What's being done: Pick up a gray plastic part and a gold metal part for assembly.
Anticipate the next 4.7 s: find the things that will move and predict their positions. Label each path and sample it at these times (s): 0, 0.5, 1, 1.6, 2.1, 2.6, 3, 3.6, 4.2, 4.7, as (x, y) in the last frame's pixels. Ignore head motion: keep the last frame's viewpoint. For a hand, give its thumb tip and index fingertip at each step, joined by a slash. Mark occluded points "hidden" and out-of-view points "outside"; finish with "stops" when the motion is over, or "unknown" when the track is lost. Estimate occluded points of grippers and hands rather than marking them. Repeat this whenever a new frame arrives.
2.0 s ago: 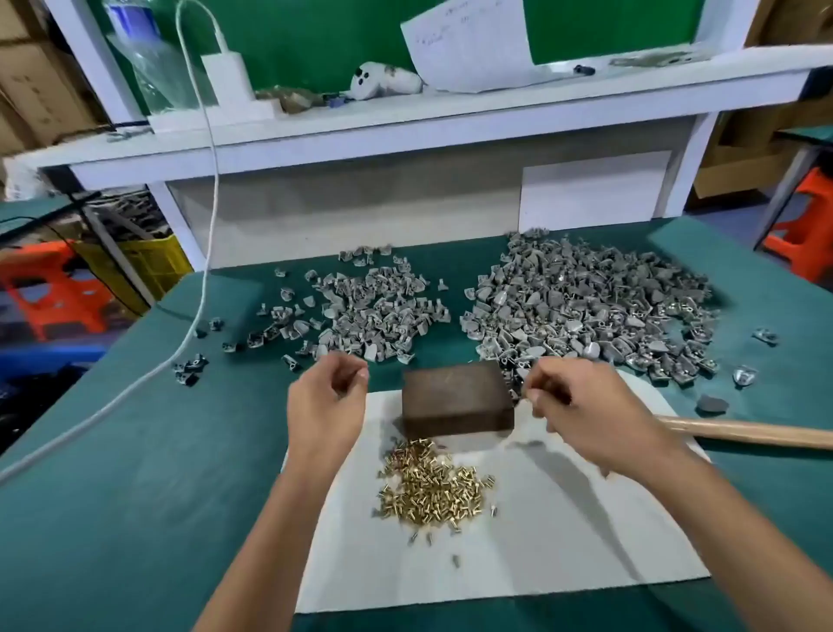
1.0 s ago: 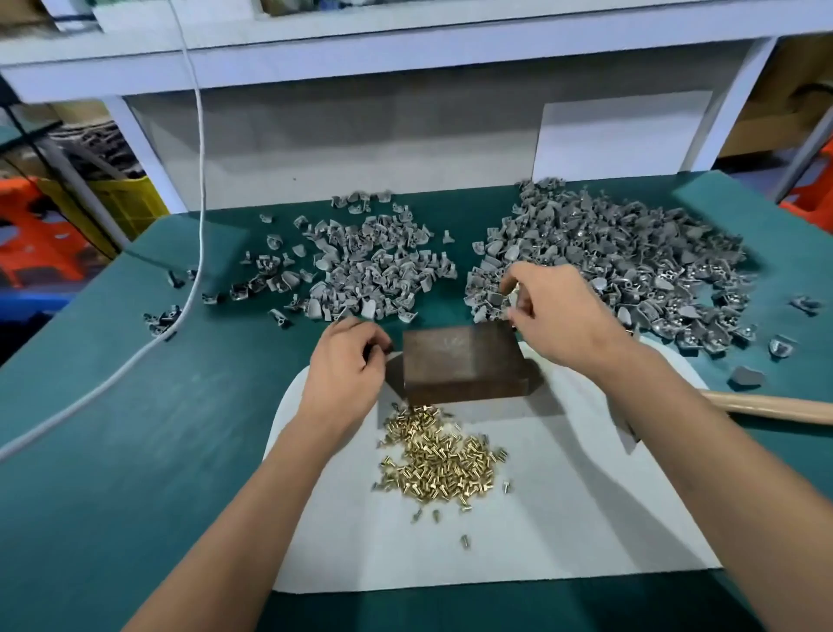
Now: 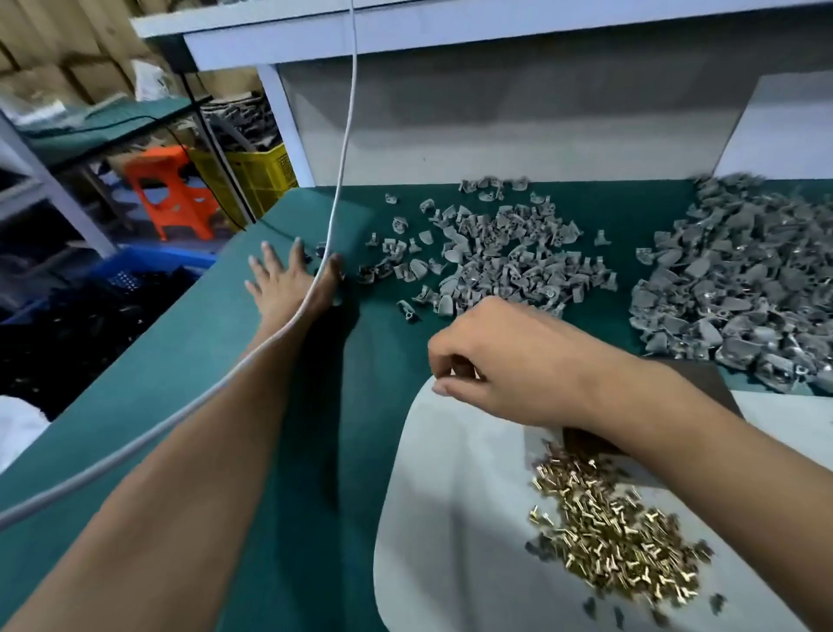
small bunch of gray plastic parts: (323, 271) (445, 260) hidden hidden hidden hidden hidden hidden hidden hidden
gray plastic part: hidden hidden hidden (534, 287) (538, 284) (584, 283) (596, 302) (607, 289) (681, 363) (676, 363)
left hand: (336, 258)/(299, 245) (451, 246)/(444, 252) (485, 266)/(481, 253) (535, 298)/(533, 288) (535, 299)/(533, 281) (578, 306)/(583, 286) (585, 315)/(591, 299) (609, 309)/(605, 277) (676, 386)/(673, 344) (671, 384)/(667, 346)
right hand: (431, 382)/(448, 381) (466, 309)/(463, 260) (503, 281)/(488, 268) (618, 609)/(608, 584) outside (763, 355)/(758, 360) (742, 357)/(735, 356) (699, 364)/(707, 358) (708, 376)/(715, 355) (701, 375)/(710, 359)

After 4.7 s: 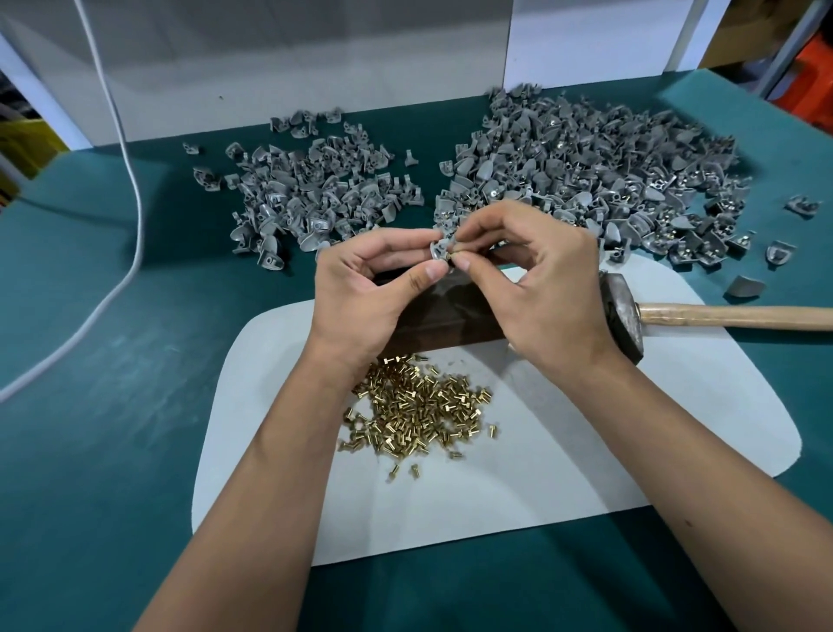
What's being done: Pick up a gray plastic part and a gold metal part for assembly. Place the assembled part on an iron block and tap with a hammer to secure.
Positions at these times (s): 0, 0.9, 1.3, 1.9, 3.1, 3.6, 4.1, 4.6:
wooden-handled hammer: (709, 315) (709, 315) (709, 315) (709, 315) (709, 315) (709, 315) (779, 318) (754, 300)
gray plastic part: (441, 249) (440, 260) (438, 249) (451, 238) (463, 237) (453, 245) (456, 283) (447, 286)
gold metal rivet: (452, 254) (449, 270) (450, 259) hidden hidden (469, 245) (454, 279) (444, 282)
left hand: (444, 269)/(435, 236) (446, 284)/(431, 254) (439, 270)/(428, 241) (450, 262)/(436, 227) (453, 253)/(454, 244) (460, 261)/(455, 237) (449, 283)/(446, 268) (435, 293)/(432, 290)
right hand: (459, 253)/(461, 237) (470, 270)/(467, 272) (458, 252)/(457, 240) (471, 238)/(469, 235) (478, 244)/(468, 238) (490, 243)/(477, 243) (662, 313)/(665, 321) (602, 227)/(614, 252)

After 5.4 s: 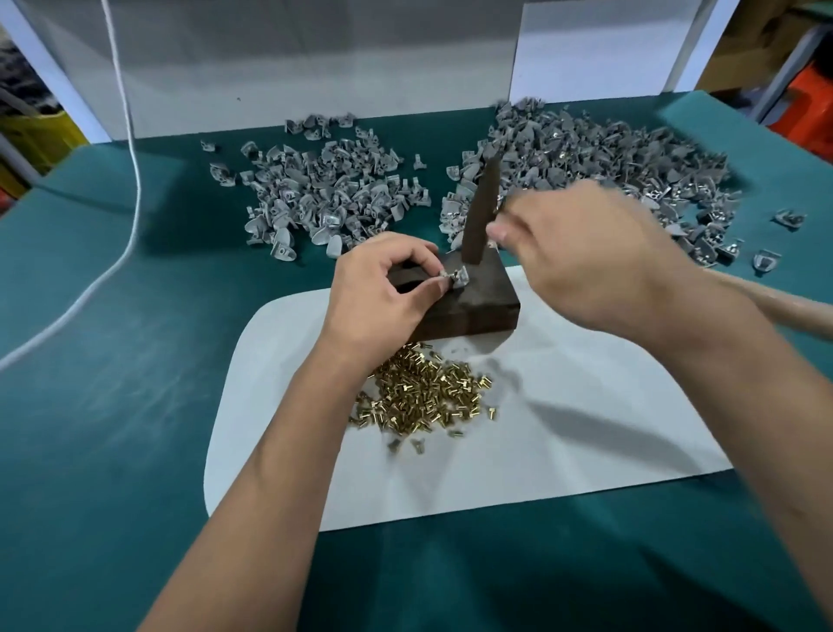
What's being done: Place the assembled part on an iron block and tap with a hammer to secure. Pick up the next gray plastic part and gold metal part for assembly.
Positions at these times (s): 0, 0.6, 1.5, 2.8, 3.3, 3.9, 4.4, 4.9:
wooden-handled hammer: (638, 265) (641, 262) (651, 257) (629, 310) stops
gray plastic part: hidden hidden hidden hidden hidden (334, 241) (406, 238) (442, 257)
gold metal rivet: hidden hidden hidden hidden hidden hidden (425, 261) (450, 257)
left hand: (440, 282)/(435, 281) (439, 284)/(436, 284) (439, 285)/(439, 282) (381, 236)/(381, 242) (292, 276)/(307, 256) (342, 246)/(327, 230) (416, 259)/(402, 225) (455, 277)/(442, 235)
right hand: (495, 208)/(517, 232) (490, 212)/(514, 233) (488, 194)/(504, 210) (439, 257)/(462, 255) (410, 244)/(437, 248) (359, 414)/(350, 426) (437, 265)/(422, 257) (457, 254)/(481, 223)

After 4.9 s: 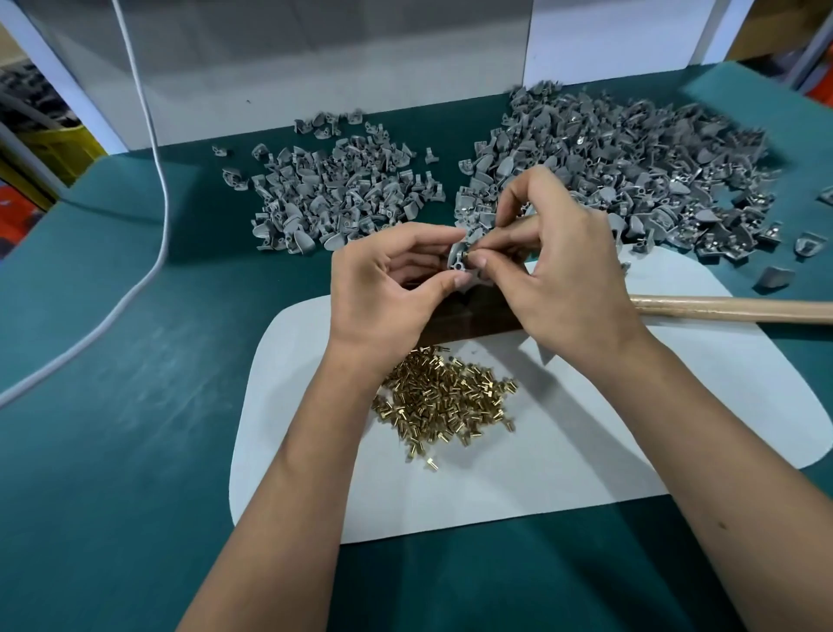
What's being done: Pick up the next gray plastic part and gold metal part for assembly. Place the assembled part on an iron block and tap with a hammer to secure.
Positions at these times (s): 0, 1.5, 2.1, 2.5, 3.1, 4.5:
wooden-handled hammer: (683, 308) (683, 308) (683, 308) (683, 308) (696, 313) (635, 273)
gray plastic part: (459, 257) (454, 248) (462, 243) (470, 250) (457, 262) (458, 276)
gold metal rivet: (469, 257) (465, 251) hidden hidden (459, 259) (456, 273)
left hand: (474, 276)/(459, 233) (455, 263)/(448, 230) (462, 273)/(449, 226) (466, 279)/(453, 233) (454, 274)/(451, 261) (452, 283)/(448, 275)
right hand: (475, 253)/(500, 219) (476, 244)/(471, 236) (477, 243)/(472, 247) (482, 254)/(474, 255) (563, 279)/(551, 270) (490, 230)/(506, 245)

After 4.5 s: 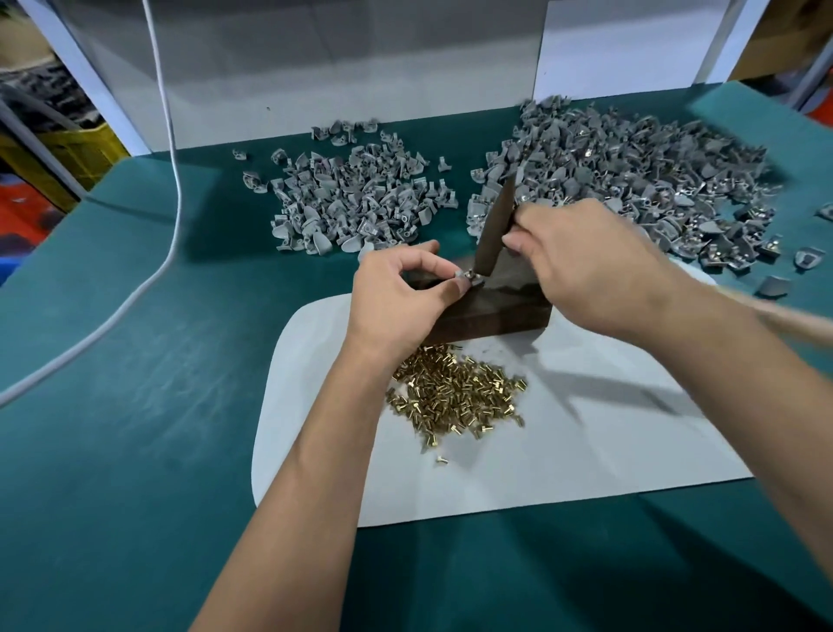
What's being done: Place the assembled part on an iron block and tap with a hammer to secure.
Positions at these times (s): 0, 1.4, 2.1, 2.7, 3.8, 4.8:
wooden-handled hammer: (644, 274) (640, 284) (700, 312) (768, 319) (650, 261) (640, 268)
gray plastic part: (472, 278) (469, 277) (481, 280) (473, 265) (462, 274) (455, 275)
left hand: (466, 284)/(462, 276) (465, 284)/(465, 274) (464, 280)/(472, 281) (460, 260)/(464, 255) (457, 272)/(460, 260) (450, 274)/(451, 264)
right hand: (505, 233)/(520, 248) (492, 224)/(510, 238) (578, 314)/(585, 308) (491, 275)/(492, 267) (498, 228)/(511, 242) (493, 227)/(506, 241)

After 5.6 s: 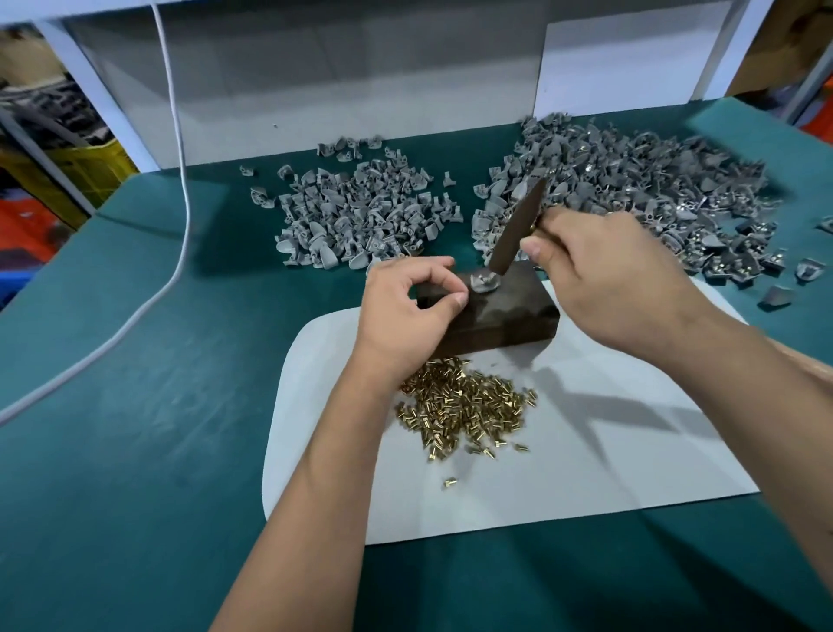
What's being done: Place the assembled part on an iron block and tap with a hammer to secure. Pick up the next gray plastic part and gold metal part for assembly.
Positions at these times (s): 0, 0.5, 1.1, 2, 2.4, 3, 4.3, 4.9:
wooden-handled hammer: (664, 293) (685, 287) (674, 295) (656, 277) (713, 302) (727, 320) stops
gray plastic part: (484, 281) (492, 264) (478, 280) (479, 285) (486, 287) (488, 281) hidden hidden
gray plastic part: hidden hidden hidden hidden hidden hidden (374, 285) (414, 244)
left hand: (462, 299)/(465, 294) (505, 276)/(490, 251) (473, 282)/(470, 266) (470, 290)/(475, 280) (474, 284)/(479, 286) (476, 273)/(481, 279) (382, 288)/(387, 279) (408, 243)/(403, 237)
right hand: (527, 237)/(542, 256) (553, 221)/(572, 252) (535, 229)/(547, 252) (498, 236)/(512, 248) (591, 309)/(599, 303) (484, 282)/(483, 275) (438, 480)/(437, 464) (477, 286)/(480, 281)

